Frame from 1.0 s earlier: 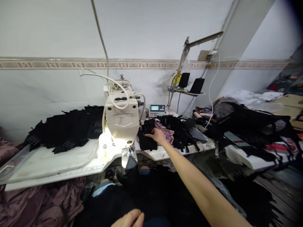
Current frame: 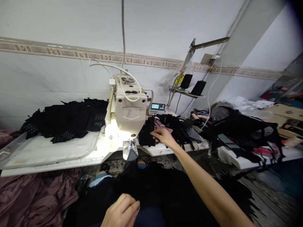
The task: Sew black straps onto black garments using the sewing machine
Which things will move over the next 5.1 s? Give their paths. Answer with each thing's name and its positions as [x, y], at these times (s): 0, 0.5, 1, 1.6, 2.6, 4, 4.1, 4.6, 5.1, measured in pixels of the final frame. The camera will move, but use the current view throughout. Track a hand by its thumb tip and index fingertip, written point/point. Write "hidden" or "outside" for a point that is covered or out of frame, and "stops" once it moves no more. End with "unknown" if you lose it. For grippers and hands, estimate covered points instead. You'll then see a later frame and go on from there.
black garment: [137, 181] [137, 181] [137, 181] [142, 177] [140, 181] [129, 180] [132, 182] [136, 184] [142, 180]
black strap: [153, 137] [151, 197] [144, 193] [135, 157] [136, 151] [135, 160] [139, 163] [133, 156] [135, 147]
left hand: [135, 208]/[142, 204] [156, 210]/[156, 204] [144, 198]/[146, 213] [135, 170]/[136, 158] [130, 167]/[138, 157] [127, 158]/[127, 165] [128, 162]/[127, 168] [131, 165]/[132, 170] [135, 167]/[136, 155]
right hand: [149, 134]/[151, 136] [148, 208]/[147, 197] [148, 194]/[147, 186] [138, 205]/[140, 204] [138, 153]/[137, 158] [130, 170]/[138, 170] [132, 168]/[137, 161] [135, 149]/[136, 150] [134, 139]/[134, 138]

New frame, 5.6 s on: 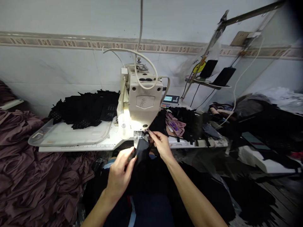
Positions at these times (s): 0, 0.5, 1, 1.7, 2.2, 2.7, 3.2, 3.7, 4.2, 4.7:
black garment: [144, 165] [139, 169] [151, 179] [150, 184] [149, 174] [151, 174] [152, 172] [140, 165] [142, 173] [201, 208]
black strap: [148, 134] [154, 145] hidden hidden hidden hidden hidden hidden hidden hidden
left hand: [133, 159]/[137, 150] [113, 158]/[114, 158] [140, 171]/[144, 163] [140, 173]/[143, 169] [144, 158]/[148, 150] [146, 158]/[150, 148] [150, 153]/[150, 141] [135, 163]/[136, 162] [133, 167]/[135, 172] [153, 206]/[156, 205]
right hand: [149, 133]/[147, 136] [152, 155]/[158, 155] [158, 161]/[165, 172] [147, 154]/[145, 155] [142, 144]/[139, 142] [152, 147]/[146, 140] [152, 142]/[148, 148] [143, 173]/[138, 161] [157, 193]/[164, 194] [222, 204]/[225, 205]

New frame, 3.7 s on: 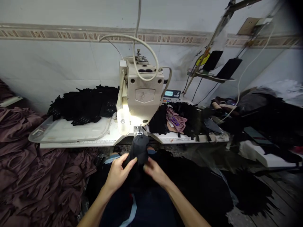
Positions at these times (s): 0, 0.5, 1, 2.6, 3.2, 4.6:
black garment: [140, 161] [142, 168] [201, 201] [205, 226] hidden hidden
black garment: hidden hidden [137, 169] [137, 169] hidden [143, 163]
left hand: [135, 159]/[136, 157] [134, 162]/[135, 168] [153, 199]/[156, 198] [144, 194]/[147, 194] [146, 199]/[149, 197] [132, 149]/[136, 146]
right hand: [143, 168]/[138, 157] [157, 187]/[164, 188] [221, 196]/[224, 197] [183, 183]/[185, 188] unknown

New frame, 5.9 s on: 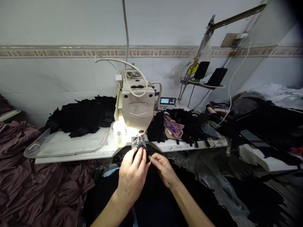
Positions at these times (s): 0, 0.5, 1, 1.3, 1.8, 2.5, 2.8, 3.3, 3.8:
black garment: [151, 178] [152, 176] [143, 172] [143, 171] [146, 179] [156, 187] [153, 183] [151, 183] [153, 176]
left hand: [146, 160]/[147, 150] [147, 157]/[146, 147] [134, 154]/[132, 146] [134, 157]/[135, 157] outside [146, 170]/[150, 168] [144, 164]/[148, 153] [142, 162]/[144, 150] [130, 170]/[128, 172]
right hand: [150, 157]/[151, 163] [154, 148]/[155, 153] [156, 167]/[160, 171] [155, 159]/[154, 161] [161, 156]/[160, 158] [151, 157]/[153, 163] [145, 144]/[147, 144] [147, 166]/[151, 175] [170, 170]/[171, 171]

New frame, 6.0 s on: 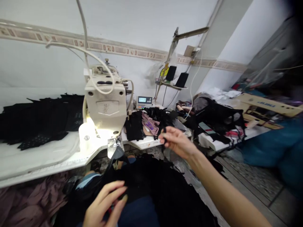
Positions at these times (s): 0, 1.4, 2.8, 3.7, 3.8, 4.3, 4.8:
black garment: [130, 178] [128, 173] [126, 184] [110, 183] [108, 186] [123, 191] [128, 181]
black strap: [164, 139] [122, 155] [121, 159] [120, 154] [120, 156] [122, 165] [120, 149]
right hand: [164, 135]/[163, 132] [125, 197]/[130, 197] [123, 155]/[124, 166] [118, 166]/[118, 171] [113, 168]/[118, 173] [122, 158]/[123, 158] [121, 140]/[122, 140]

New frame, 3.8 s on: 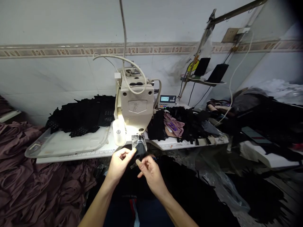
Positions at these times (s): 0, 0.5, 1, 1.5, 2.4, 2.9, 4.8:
black garment: [134, 177] [147, 184] [152, 177] [152, 174] [143, 175] [145, 189] [148, 170]
black strap: [143, 152] [146, 160] [143, 145] [144, 139] [153, 147] hidden hidden
left hand: [135, 150]/[133, 157] [144, 169]/[146, 163] [143, 162]/[145, 153] [146, 155]/[144, 145] [113, 176]/[111, 175] [138, 180]/[135, 189] [144, 187]/[152, 183]
right hand: [137, 161]/[142, 167] [147, 154]/[147, 154] [144, 137]/[144, 137] [142, 132]/[140, 130] [161, 161]/[170, 167] [151, 182]/[151, 173] [164, 138]/[165, 136]

